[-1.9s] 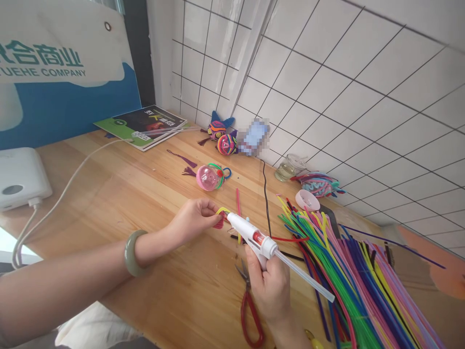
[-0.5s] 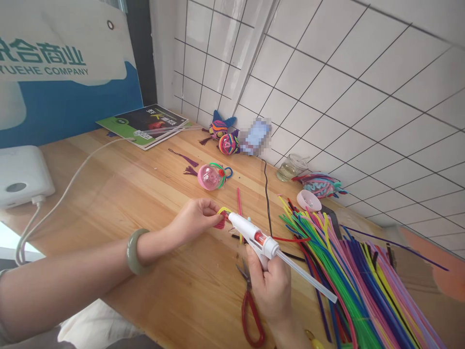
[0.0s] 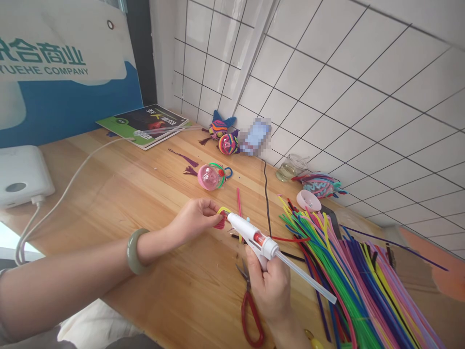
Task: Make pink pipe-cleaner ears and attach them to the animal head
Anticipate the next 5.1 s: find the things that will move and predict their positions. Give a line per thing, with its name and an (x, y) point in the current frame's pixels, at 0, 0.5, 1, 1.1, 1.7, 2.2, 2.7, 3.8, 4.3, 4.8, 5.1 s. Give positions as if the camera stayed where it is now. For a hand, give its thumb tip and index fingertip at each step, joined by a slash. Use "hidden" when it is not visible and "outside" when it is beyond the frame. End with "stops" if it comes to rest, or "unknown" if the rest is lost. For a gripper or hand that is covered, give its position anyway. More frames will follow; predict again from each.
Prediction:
white hot glue gun: (254, 238) (254, 238) (253, 238) (254, 238) (252, 237) (255, 237) (295, 225) (277, 224) stops
pink pipe-cleaner ear with yellow trim: (220, 220) (220, 218) (220, 220) (220, 220) (221, 221) (220, 220) (221, 222) (228, 242) stops
left hand: (226, 215)/(222, 216) (226, 212)/(221, 215) (227, 214)/(222, 217) (226, 214)/(220, 214) (228, 216)/(212, 212) (228, 214)/(211, 211) (226, 213)/(212, 209) (236, 237)/(228, 225) (234, 234)/(230, 225) stops
right hand: (250, 252)/(253, 241) (250, 252)/(253, 241) (250, 252)/(252, 242) (251, 252)/(253, 240) (249, 252)/(252, 239) (250, 251)/(254, 244) (295, 235)/(286, 234) (248, 245)/(242, 230) (244, 248)/(237, 233) (240, 250)/(234, 232) (238, 249)/(233, 230)

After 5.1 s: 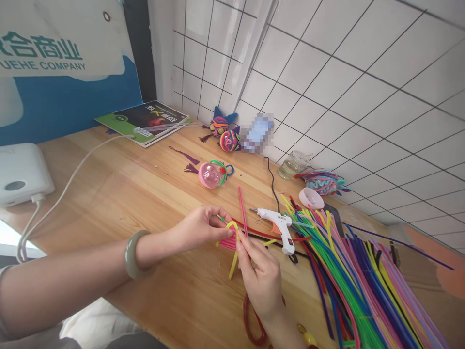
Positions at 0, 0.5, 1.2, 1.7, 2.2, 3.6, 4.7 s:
left hand: (236, 233)/(232, 227) (237, 233)/(231, 226) (236, 227)/(235, 229) (236, 232)/(233, 200) (236, 232)/(232, 202) (235, 229)/(233, 200) (235, 230)/(234, 204)

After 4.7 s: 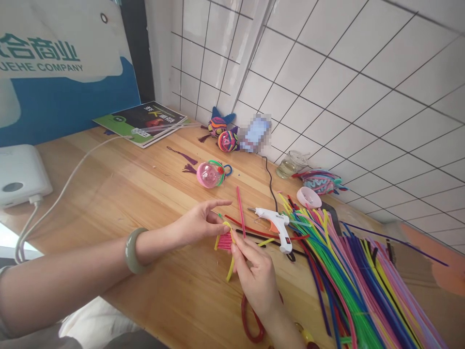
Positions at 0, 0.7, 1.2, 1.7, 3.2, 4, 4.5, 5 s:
pink pipe-cleaner ear with yellow trim: (225, 240) (225, 243) (224, 241) (225, 238) (223, 237) (229, 235) (233, 235) (239, 236)
left hand: (232, 229)/(232, 203) (232, 225)/(234, 210) (230, 226)/(232, 206) (230, 221)/(230, 204) (232, 223)/(230, 206) (232, 221)/(229, 207) (233, 222)/(230, 211) (238, 226)/(234, 215)
right hand: (236, 250)/(229, 230) (235, 249)/(227, 234) (234, 247)/(232, 227) (236, 246)/(231, 232) (238, 245)/(233, 243) (240, 238)/(237, 236) (244, 234)/(241, 235) (251, 234)/(247, 232)

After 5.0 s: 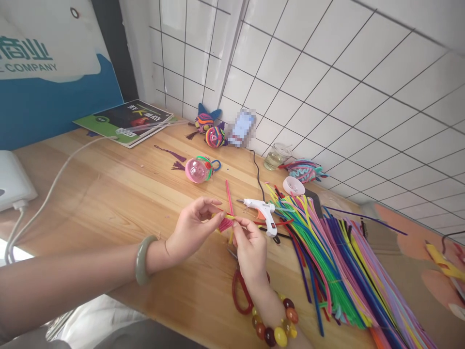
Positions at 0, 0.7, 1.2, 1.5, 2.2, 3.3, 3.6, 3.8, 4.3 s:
pink pipe-cleaner ear with yellow trim: (225, 224) (244, 220) (238, 215) (237, 215) (234, 216) (236, 215) (232, 216) stops
left hand: (224, 215)/(220, 206) (241, 210)/(237, 204) (240, 200)/(234, 197) (242, 200)/(235, 196) (238, 199)/(235, 196) (237, 201)/(238, 210) (235, 201)/(234, 211) (234, 201)/(233, 212) (232, 195)/(235, 210)
right hand: (236, 222)/(233, 221) (253, 219)/(249, 217) (249, 216)/(244, 212) (249, 215)/(244, 209) (243, 215)/(241, 210) stops

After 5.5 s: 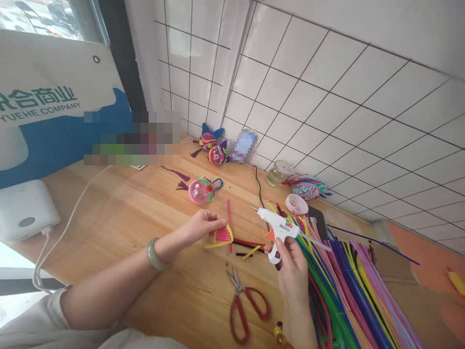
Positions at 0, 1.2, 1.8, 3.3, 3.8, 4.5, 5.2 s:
white hot glue gun: (280, 228) (251, 246) (251, 248) (250, 247) (250, 249) (249, 246) (270, 233)
pink pipe-cleaner ear with yellow trim: (222, 235) (210, 242) (210, 241) (210, 242) (211, 242) (211, 245) (214, 230)
left hand: (229, 222)/(225, 231) (221, 230)/(218, 235) (221, 231)/(218, 235) (221, 231)/(218, 235) (221, 231)/(217, 235) (222, 233)/(219, 238) (222, 217)/(215, 225)
right hand: (279, 240)/(276, 234) (256, 257)/(254, 249) (257, 258)/(253, 248) (257, 256)/(253, 247) (255, 259)/(253, 247) (255, 257)/(253, 248) (274, 239)/(266, 238)

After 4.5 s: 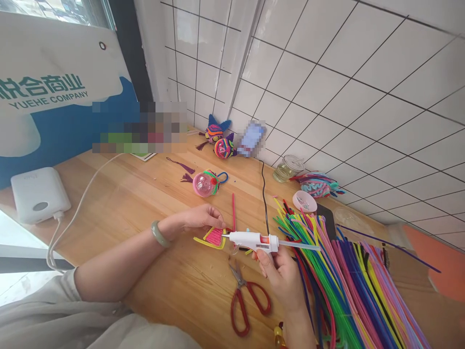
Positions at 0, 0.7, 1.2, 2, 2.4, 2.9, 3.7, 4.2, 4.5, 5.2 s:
white hot glue gun: (254, 241) (275, 229) (270, 228) stops
pink pipe-cleaner ear with yellow trim: (214, 238) (218, 223) (221, 225) (233, 234) (235, 233) (234, 233) (234, 233) (237, 232) (241, 231) (248, 229)
left hand: (226, 226)/(223, 232) (226, 211)/(219, 218) (229, 213)/(222, 221) (236, 220)/(236, 229) (237, 219)/(237, 228) (237, 219)/(236, 228) (237, 220)/(236, 227) (236, 217)/(235, 224) (237, 220)/(239, 228) (244, 248)/(242, 241)
right hand: (259, 252)/(257, 243) (279, 235)/(272, 234) (271, 233)/(265, 233) (240, 242)/(243, 232) (243, 241)/(241, 234) (245, 240)/(242, 236) (244, 236)/(240, 237) (247, 236)/(243, 235) (251, 237)/(247, 234) (257, 236)/(255, 233)

